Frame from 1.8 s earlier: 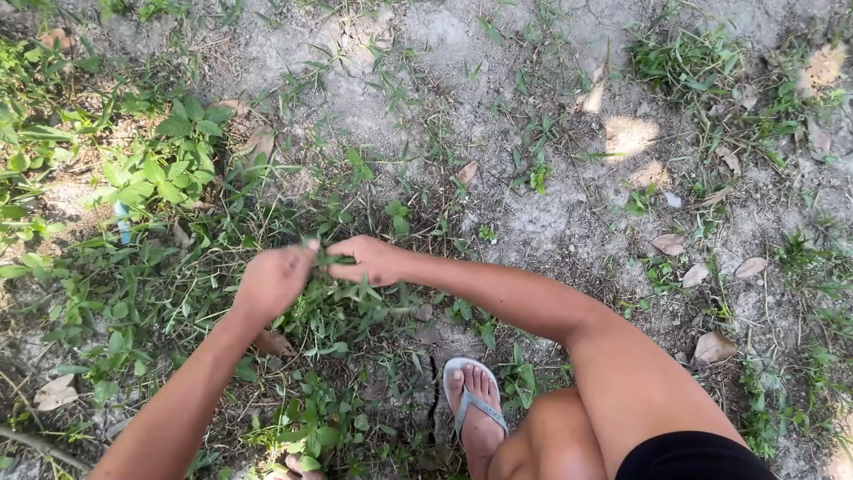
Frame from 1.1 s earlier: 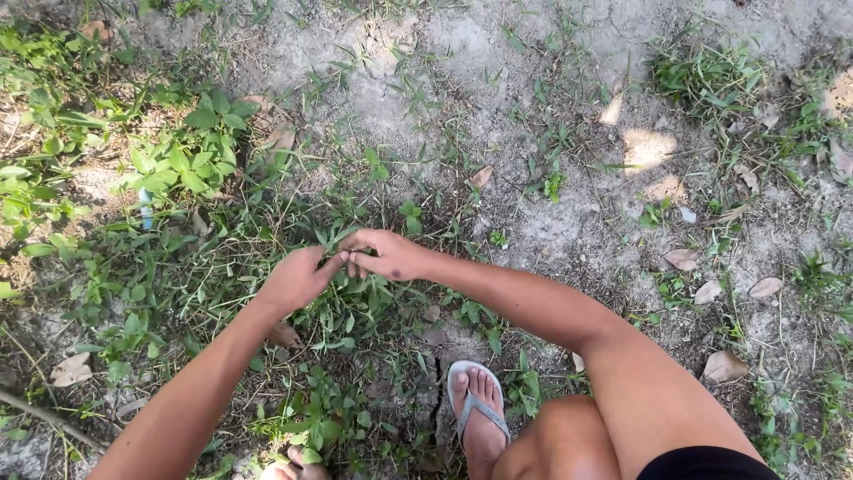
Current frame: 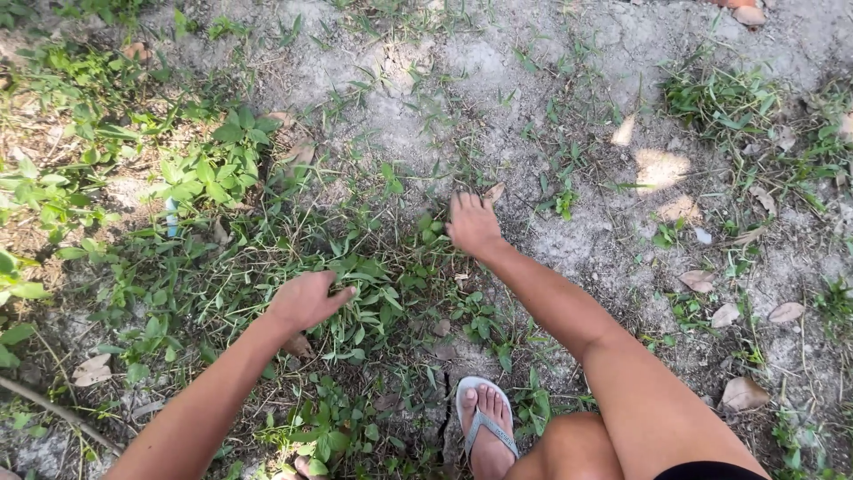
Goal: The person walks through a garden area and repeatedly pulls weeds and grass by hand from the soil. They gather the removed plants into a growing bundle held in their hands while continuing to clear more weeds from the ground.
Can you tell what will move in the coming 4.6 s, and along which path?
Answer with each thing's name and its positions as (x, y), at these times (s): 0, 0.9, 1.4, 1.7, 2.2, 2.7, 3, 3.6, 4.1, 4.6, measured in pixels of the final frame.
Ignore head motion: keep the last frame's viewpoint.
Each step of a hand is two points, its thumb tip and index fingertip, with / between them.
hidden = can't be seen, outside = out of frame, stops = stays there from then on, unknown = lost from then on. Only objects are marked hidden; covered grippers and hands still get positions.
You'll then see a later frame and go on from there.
bundle of pulled green weeds: (357, 287) (366, 285) (347, 253) (398, 275) (492, 206) (579, 167) (726, 124) (549, 72) outside outside
left hand: (358, 292)/(334, 297) (359, 292)/(358, 263) (351, 260)/(343, 229) (388, 303)/(393, 291) (485, 216)/(491, 277) (545, 201)/(546, 239) (723, 123)/(688, 178) (645, 40)/(501, 112) outside outside
right hand: (447, 224)/(454, 199) (392, 279)/(405, 273) (329, 259)/(332, 237) (353, 339)/(352, 236) (487, 112)/(493, 177) outside/(674, 55) (845, 101)/(749, 103) outside/(843, 60) outside/(663, 19) outside

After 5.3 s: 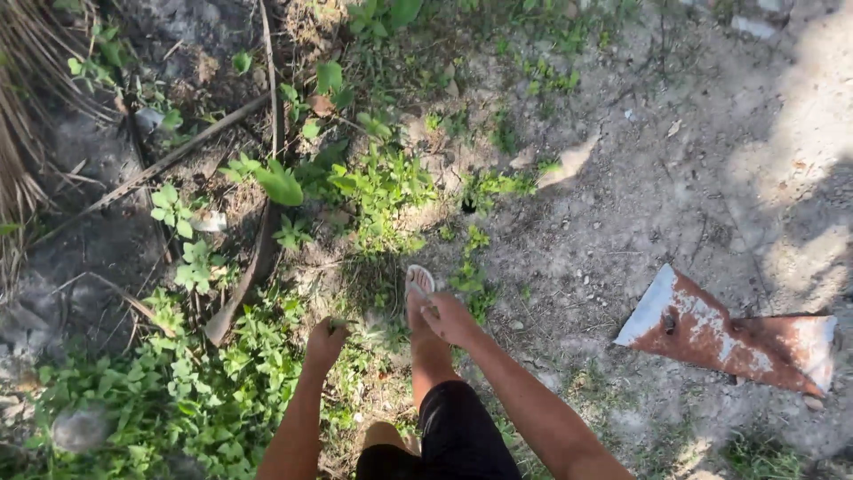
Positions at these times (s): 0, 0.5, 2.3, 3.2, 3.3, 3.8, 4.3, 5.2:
bundle of pulled green weeds: (335, 324) (207, 187) outside outside outside outside outside outside
left hand: (342, 327)/(332, 320) (224, 183)/(210, 188) outside outside outside outside outside outside
right hand: (425, 308)/(427, 300) (395, 129)/(400, 130) outside outside outside outside outside outside

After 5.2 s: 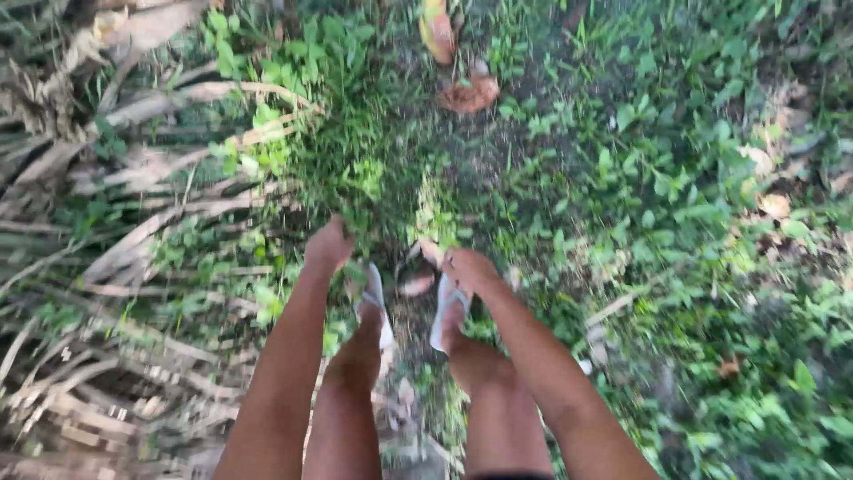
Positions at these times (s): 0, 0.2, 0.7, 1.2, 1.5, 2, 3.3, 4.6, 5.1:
bundle of pulled green weeds: (346, 229) (353, 173) (363, 153) (354, 127) (432, 175) (385, 137) (341, 128) (426, 177) (358, 124)
left hand: (354, 234)/(346, 228) (359, 184)/(349, 181) (365, 159)/(356, 159) (353, 129)/(350, 137) (432, 183)/(428, 183) (385, 134)/(391, 134) (343, 127)/(326, 144) (421, 192)/(425, 170) (364, 102)/(373, 115)
right hand: (443, 268)/(449, 264) (433, 207)/(441, 209) (437, 160)/(443, 166) (417, 178)/(426, 185) (440, 181)/(432, 175) (401, 164)/(410, 168) (426, 203)/(435, 212) (380, 177)/(380, 145) (389, 153)/(401, 154)

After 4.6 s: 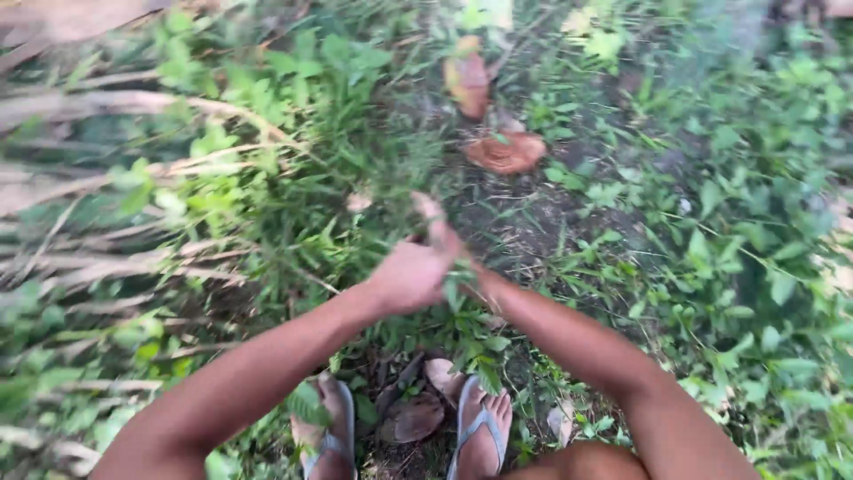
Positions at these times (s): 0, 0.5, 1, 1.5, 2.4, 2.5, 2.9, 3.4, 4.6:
bundle of pulled green weeds: (450, 273) (370, 163) (346, 135) (320, 127) (387, 202) (414, 218) (541, 208) (694, 101) outside
left hand: (441, 295)/(449, 263) (387, 127)/(398, 149) (353, 127)/(359, 137) (313, 138)/(301, 148) (399, 227)/(378, 211) (444, 250)/(420, 236) (598, 193)/(541, 260) (719, 114)/(688, 138) outside
right hand: (383, 266)/(389, 221) (419, 215)/(433, 223) (410, 218)/(416, 233) (360, 181)/(366, 193) (437, 268)/(450, 287) (472, 236)/(471, 271) (634, 184)/(579, 211) outside/(836, 219) outside

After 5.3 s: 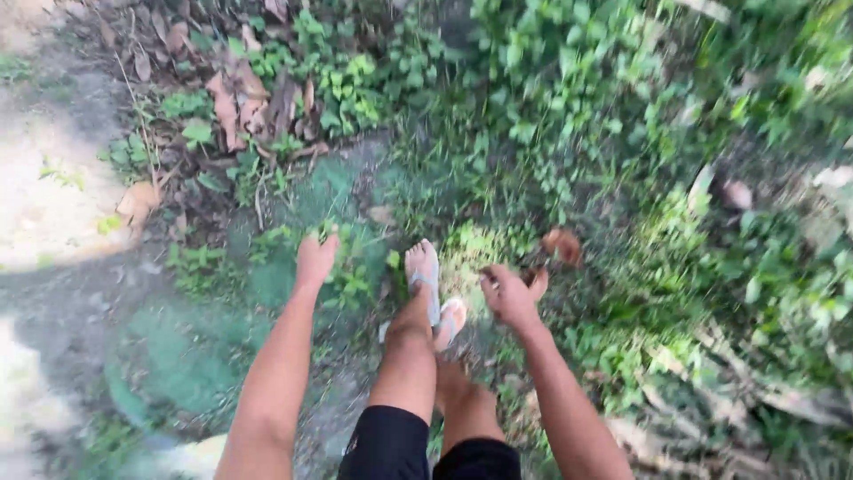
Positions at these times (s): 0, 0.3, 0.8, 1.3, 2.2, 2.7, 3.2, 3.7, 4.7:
bundle of pulled green weeds: (325, 232) (335, 220) (297, 221) (340, 243) (323, 259) (352, 287) (392, 287) (371, 268) (327, 285)
left hand: (338, 244)/(333, 246) (343, 235)/(342, 229) (302, 239)/(293, 232) (339, 265)/(348, 259) (323, 280)/(308, 282) (350, 310)/(338, 303) (387, 292)/(377, 289) (365, 284)/(358, 271) (314, 300)/(306, 301)
right hand: (481, 279)/(482, 274) (438, 317)/(439, 312) (385, 314)/(391, 314) (362, 318)/(364, 318) (365, 320)/(363, 332) (344, 331)/(353, 331) (378, 360)/(380, 358) (368, 330)/(365, 332) (331, 303)/(320, 317)

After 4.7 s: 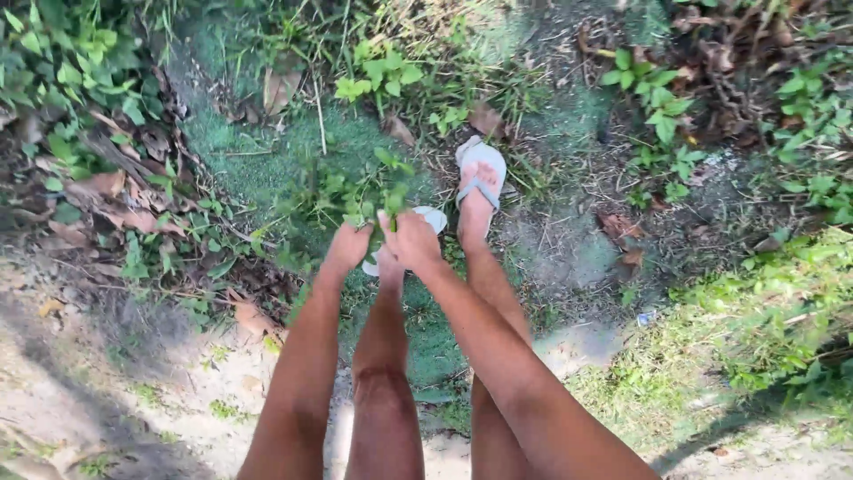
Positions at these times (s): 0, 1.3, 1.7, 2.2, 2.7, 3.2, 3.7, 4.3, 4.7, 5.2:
bundle of pulled green weeds: (360, 207) (396, 121) (441, 108) (433, 112) (399, 106) (296, 36) (351, 34) outside outside (262, 0)
left hand: (376, 229)/(378, 237) (414, 125)/(401, 152) (458, 113)/(444, 132) (452, 133)/(430, 142) (416, 119)/(406, 144) (315, 75)/(310, 65) (352, 41)/(358, 40) outside outside (239, 46)/(259, 36)
right hand: (378, 215)/(396, 234) (460, 179)/(468, 179) (490, 87)/(501, 103) (495, 152)/(495, 156) (450, 130)/(454, 143) (378, 85)/(400, 78) (432, 90)/(439, 90) outside (203, 2)/outside outside

